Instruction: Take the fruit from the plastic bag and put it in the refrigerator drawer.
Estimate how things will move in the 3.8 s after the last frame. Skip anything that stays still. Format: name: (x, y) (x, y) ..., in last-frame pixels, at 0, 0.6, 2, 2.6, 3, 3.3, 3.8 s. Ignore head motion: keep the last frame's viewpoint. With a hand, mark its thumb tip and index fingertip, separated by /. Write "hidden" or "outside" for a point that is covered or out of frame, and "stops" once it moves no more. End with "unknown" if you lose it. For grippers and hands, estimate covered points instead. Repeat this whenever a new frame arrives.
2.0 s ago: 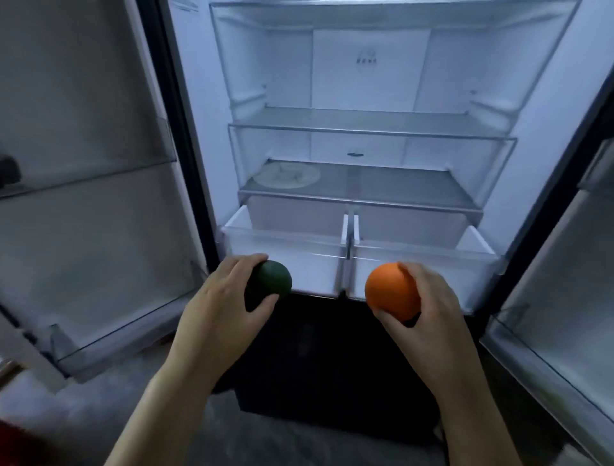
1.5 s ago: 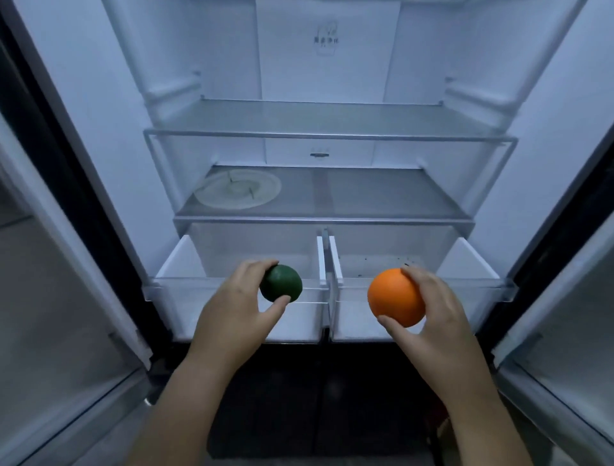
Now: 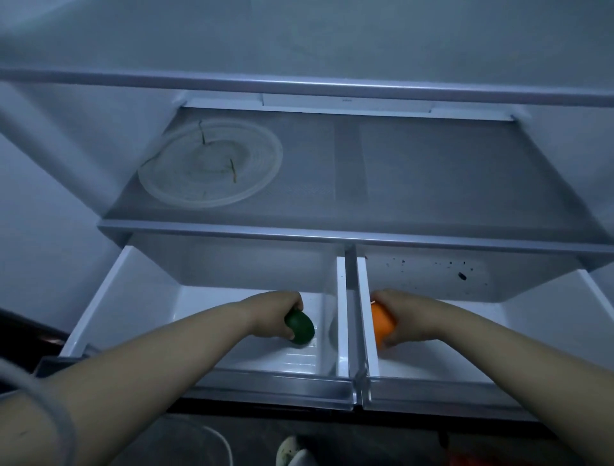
green lime: (298, 328) (281, 338) stops
orange: (380, 323) (380, 338) stops
left hand: (294, 334)/(299, 310) (294, 309)/(287, 280) unknown
right hand: (378, 346)/(363, 298) (375, 309)/(362, 274) unknown

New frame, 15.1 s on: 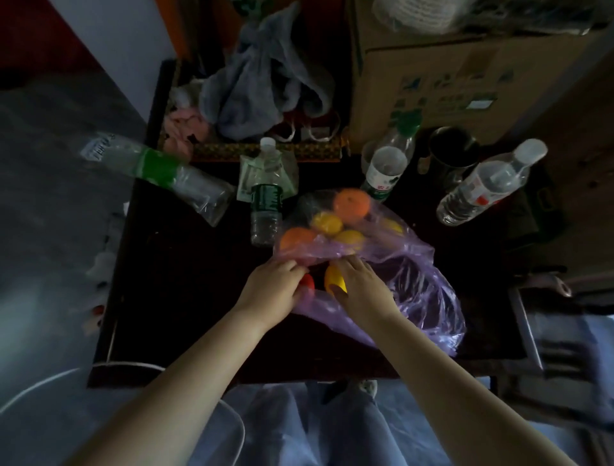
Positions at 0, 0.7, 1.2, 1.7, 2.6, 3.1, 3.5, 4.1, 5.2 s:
red tomato: (302, 287) (307, 296) (315, 300) (387, 404) hidden hidden hidden hidden hidden
yellow lemon: (337, 279) (337, 284) (359, 298) (446, 460) hidden hidden hidden hidden hidden
left hand: (307, 286)/(306, 273) (313, 312)/(304, 277) (314, 321)/(311, 282) (389, 449)/(397, 370) unknown
right hand: (332, 285)/(333, 256) (339, 303)/(337, 263) (347, 314)/(367, 276) (413, 463)/(476, 435) unknown

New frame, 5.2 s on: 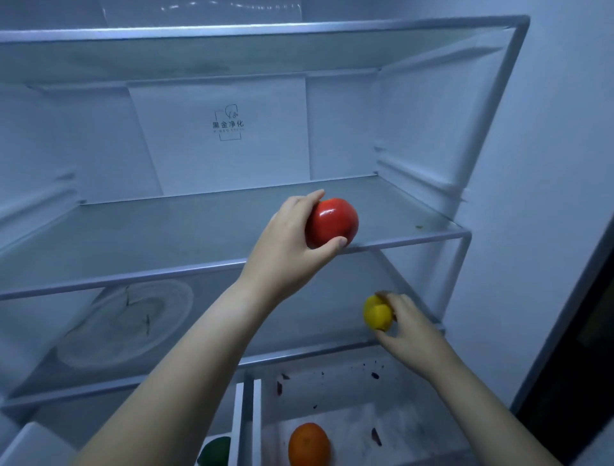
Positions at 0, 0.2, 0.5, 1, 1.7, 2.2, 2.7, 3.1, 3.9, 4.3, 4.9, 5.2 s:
red tomato: (332, 223) (337, 217) (338, 214) (346, 211) (346, 211) hidden hidden hidden hidden hidden hidden hidden
yellow lemon: (378, 313) (371, 313) (366, 308) (358, 305) (358, 305) (358, 305) hidden hidden hidden hidden hidden hidden
left hand: (345, 239)/(326, 191) (347, 228)/(325, 190) (350, 222)/(321, 185) (343, 223)/(321, 189) (325, 260)/(312, 216) (84, 411)/(50, 359) unknown
right hand: (371, 326)/(374, 290) (365, 328)/(370, 292) (359, 323)/(368, 288) (360, 323)/(372, 297) (349, 310)/(356, 281) (160, 387)/(157, 338) unknown

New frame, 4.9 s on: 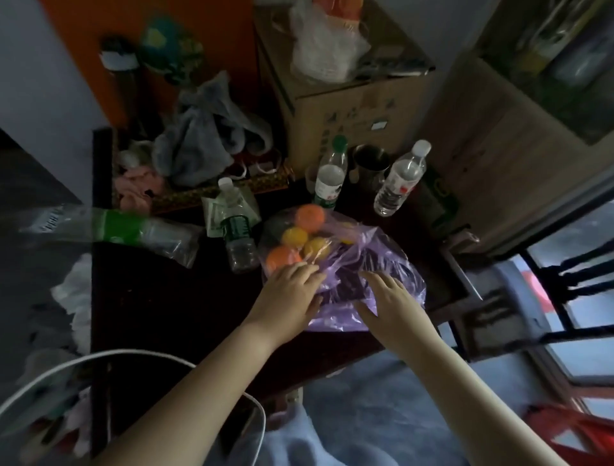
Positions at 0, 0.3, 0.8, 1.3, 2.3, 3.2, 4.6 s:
purple plastic bag: (342, 269) (342, 269) (339, 267) (333, 261) (335, 262) (348, 278) (338, 278)
left hand: (316, 298)/(321, 276) (316, 311)/(321, 300) (302, 302)/(301, 280) (290, 264)/(274, 231) (308, 271)/(282, 224) (311, 251)/(289, 224) (305, 296)/(302, 261)
right hand: (355, 298)/(361, 266) (337, 291)/(336, 270) (331, 267)/(326, 236) (310, 227)/(303, 218) (306, 229)/(299, 206) (346, 229)/(341, 221) (334, 292)/(324, 270)

